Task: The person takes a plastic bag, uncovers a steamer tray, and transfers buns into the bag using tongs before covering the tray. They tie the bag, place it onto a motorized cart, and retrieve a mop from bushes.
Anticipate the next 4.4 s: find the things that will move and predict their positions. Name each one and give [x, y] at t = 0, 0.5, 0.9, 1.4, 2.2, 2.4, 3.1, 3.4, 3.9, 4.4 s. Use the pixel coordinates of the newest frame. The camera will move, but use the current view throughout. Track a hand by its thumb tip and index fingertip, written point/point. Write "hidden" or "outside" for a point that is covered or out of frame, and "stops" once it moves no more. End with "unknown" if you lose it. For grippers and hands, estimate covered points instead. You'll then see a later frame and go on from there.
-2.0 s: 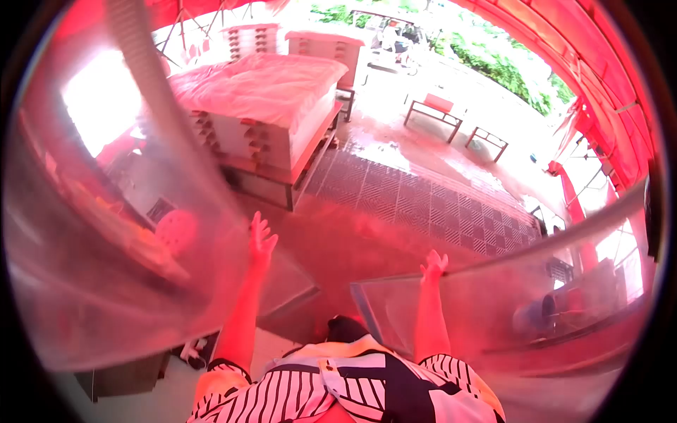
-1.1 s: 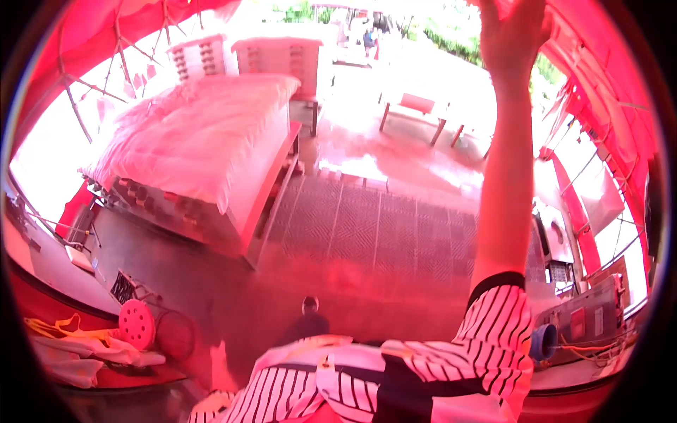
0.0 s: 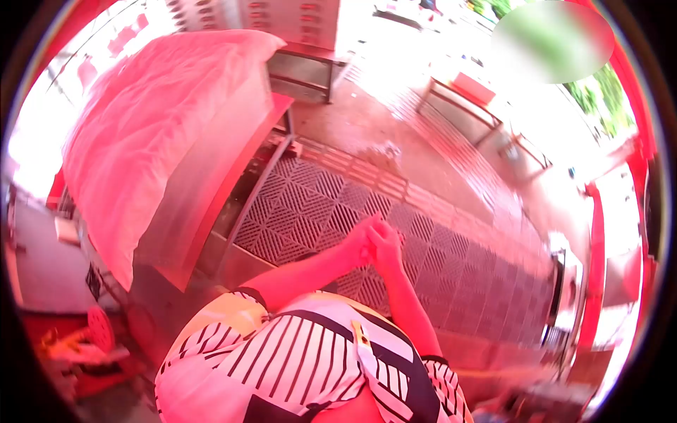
left hand: [379, 217]/[391, 230] [398, 117]/[397, 102] [325, 69]/[317, 68] [297, 86]/[294, 88] [211, 7]/[205, 7] [187, 21]/[181, 22] [137, 38]/[137, 39] [126, 48]/[125, 49] [127, 39]/[126, 40] [130, 31]/[128, 31]
right hand: [373, 227]/[369, 230] [386, 110]/[380, 108] [375, 58]/[377, 59] [305, 34]/[302, 33] [205, 18]/[202, 21] [183, 24]/[182, 26] [159, 30]/[158, 32] [150, 28]/[148, 31] [132, 33]/[129, 36] [131, 31]/[129, 33]

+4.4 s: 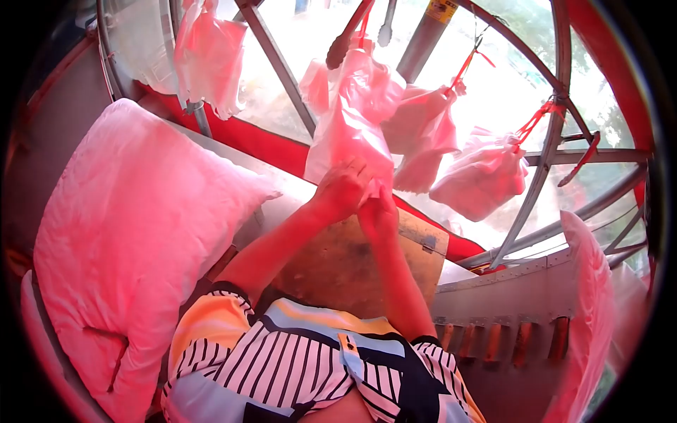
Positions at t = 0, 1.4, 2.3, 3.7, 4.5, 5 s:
clear plastic bag: [351, 137] [404, 199] [436, 411] outside outside hidden
left hand: [368, 189]/[367, 177] [397, 148]/[401, 117] [448, 403]/[439, 401] outside outside unknown
right hand: [383, 186]/[372, 177] [415, 200]/[416, 203] [467, 417]/[466, 413] outside unknown

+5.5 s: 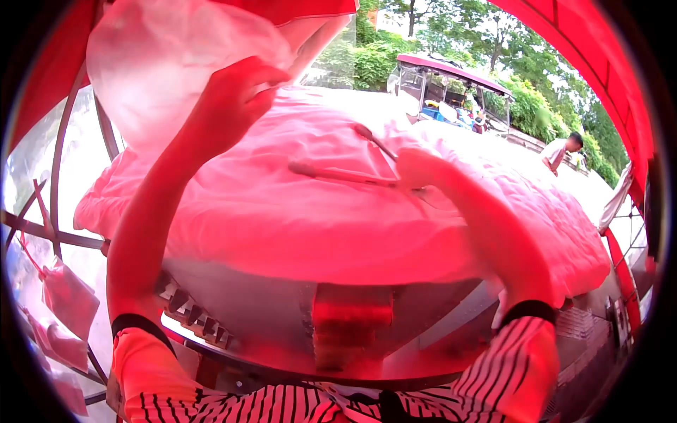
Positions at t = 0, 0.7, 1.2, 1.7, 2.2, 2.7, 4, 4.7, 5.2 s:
clear plastic bag: [169, 69] [371, 126] [340, 100] [122, 93] [309, 137] [248, 175] [340, 175] [364, 188] [322, 178]
metal tongs: [362, 162] hidden hidden [455, 56] [365, 77] [386, 100] [418, 107] [394, 171] [387, 133]
white quilt: [301, 196] [290, 183] [234, 172] [218, 145] [222, 152] stops
round steamed bun: hidden hidden hidden [285, 165] [285, 165] hidden [401, 95] [375, 166] [345, 170]
round steamed bun: hidden hidden hidden [295, 145] hidden hidden [382, 68] [342, 158] [312, 169]
left hand: [271, 91]/[283, 77] [424, 247]/[428, 225] [317, 98]/[315, 84] [167, 74]/[165, 70] [286, 43]/[295, 53] [176, 136]/[185, 115] [315, 112]/[336, 98] [340, 173]/[373, 141] [268, 198]/[303, 155]
right hand: [401, 196]/[414, 184] [408, 186]/[409, 166] [460, 105]/[471, 104] [470, 110]/[476, 121] [362, 136]/[380, 123] [371, 146]/[387, 144] [432, 142]/[445, 144] [424, 198]/[435, 170] [407, 160]/[423, 153]

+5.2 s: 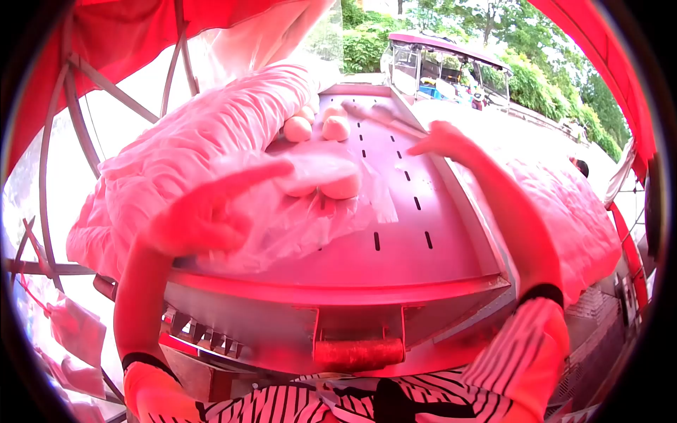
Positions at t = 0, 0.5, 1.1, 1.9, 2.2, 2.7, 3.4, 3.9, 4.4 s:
clear plastic bag: [307, 206] [290, 192] [291, 176] [242, 184] [245, 210] [233, 206] [235, 205] [228, 193] [230, 188]
metal tongs: [386, 121] [366, 122] [404, 91] [356, 164] [333, 134] [315, 131] [335, 116] [328, 176] [282, 156]
round steamed bun: [338, 180] [334, 175] [329, 182] [285, 208] hidden hidden hidden hidden hidden
round steamed bun: [336, 129] [336, 129] [375, 90] [310, 167] [275, 213] [268, 213] [272, 216] [267, 216] hidden
round steamed bun: [334, 114] [334, 114] [345, 67] [274, 156] [239, 210] [236, 209] [233, 208] hidden hidden
round steamed bun: [297, 129] [297, 129] [297, 129] [297, 129] [297, 129] [297, 126] [332, 112] [308, 186] [250, 180]
round steamed bun: [304, 114] [304, 114] [304, 114] [304, 114] [304, 114] [295, 113] [310, 110] [245, 159] [219, 184]
left hand: [237, 245]/[279, 176] [225, 235]/[261, 170] [244, 159]/[261, 113] [193, 156]/[211, 112] [192, 250]/[227, 176] [185, 259]/[217, 194] [177, 242]/[210, 176] [186, 169]/[216, 114] [161, 134]/[178, 106]
right hand: [413, 155]/[431, 144] [385, 144]/[398, 134] [440, 129]/[451, 117] [419, 203]/[424, 161] [348, 159]/[373, 146] [336, 151]/[351, 141] [370, 124]/[375, 114] [388, 226]/[390, 203] [341, 186]/[350, 140]

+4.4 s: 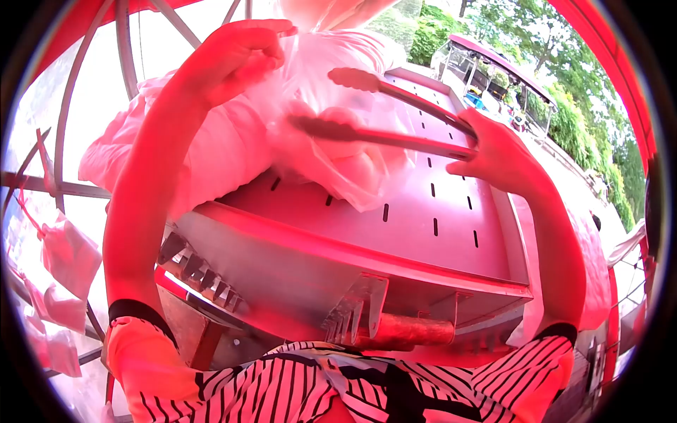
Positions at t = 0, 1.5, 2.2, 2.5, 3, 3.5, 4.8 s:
clear plastic bag: [333, 132] [419, 140] [412, 140] [412, 137] [269, 98] [273, 94] [327, 84]
metal tongs: [391, 118] [507, 86] [509, 78] [501, 79] [381, 80] [368, 91] [395, 33]
white quilt: [212, 137] [222, 103] [195, 74] stops
round steamed bun: hidden hidden [323, 87] [323, 87] [323, 87] [323, 87] [372, 15]
round steamed bun: hidden hidden [333, 74] [333, 74] [333, 74] [333, 74] outside
left hand: [272, 49]/[295, 28] [253, 92]/[261, 83] [365, 10]/outside [355, 70]/[363, 67] [166, 97]/[191, 64] [177, 101]/[208, 73] [289, 10]/outside
right hand: [445, 166]/[459, 128] [507, 153]/[513, 151] [500, 137]/[501, 126] [490, 131]/[490, 124] [375, 98]/[401, 107] [371, 118]/[393, 117] [428, 91]/[440, 84]

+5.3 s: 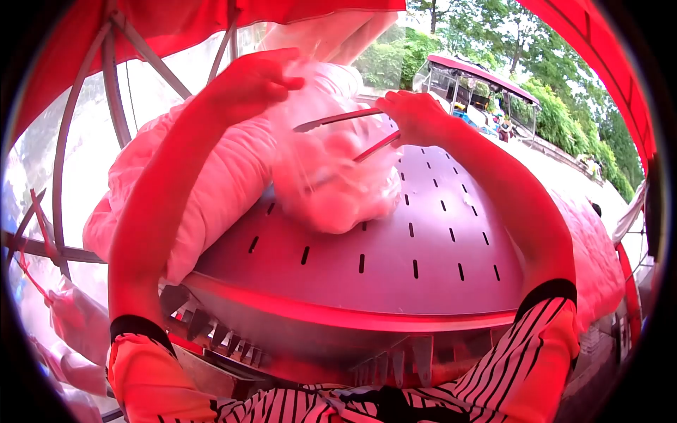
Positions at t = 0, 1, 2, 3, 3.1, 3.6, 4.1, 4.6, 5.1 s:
clear plastic bag: [333, 159] [300, 145] [278, 129] [288, 165] [292, 169] [324, 188] [310, 128] [42, 323] [63, 376]
metal tongs: [354, 132] [383, 125] [363, 127] [362, 85] [357, 89] [422, 57] [423, 56] [161, 47] [169, 39]
white quilt: [206, 169] [206, 169] [206, 169] [206, 169] [206, 169] [206, 169] [206, 169] [168, 186] [163, 192]
round steamed bun: hidden [367, 116] [353, 126] [302, 144] [304, 145] hidden hidden hidden hidden
round steamed bun: hidden [308, 72] [296, 91] [255, 163] [254, 163] hidden hidden hidden hidden
left hand: [285, 85]/[302, 58] [203, 225]/[269, 190] [223, 178]/[268, 134] [217, 111]/[242, 85] [220, 111]/[244, 84] [345, 93]/[349, 102] outside unknown
right hand: [399, 142]/[387, 104] [391, 145]/[406, 136] [388, 133]/[392, 119] [408, 147]/[423, 126] [391, 157]/[408, 142] [398, 82]/[397, 82] [410, 67]/[415, 88] [178, 93]/[189, 90] [184, 70]/[190, 69]

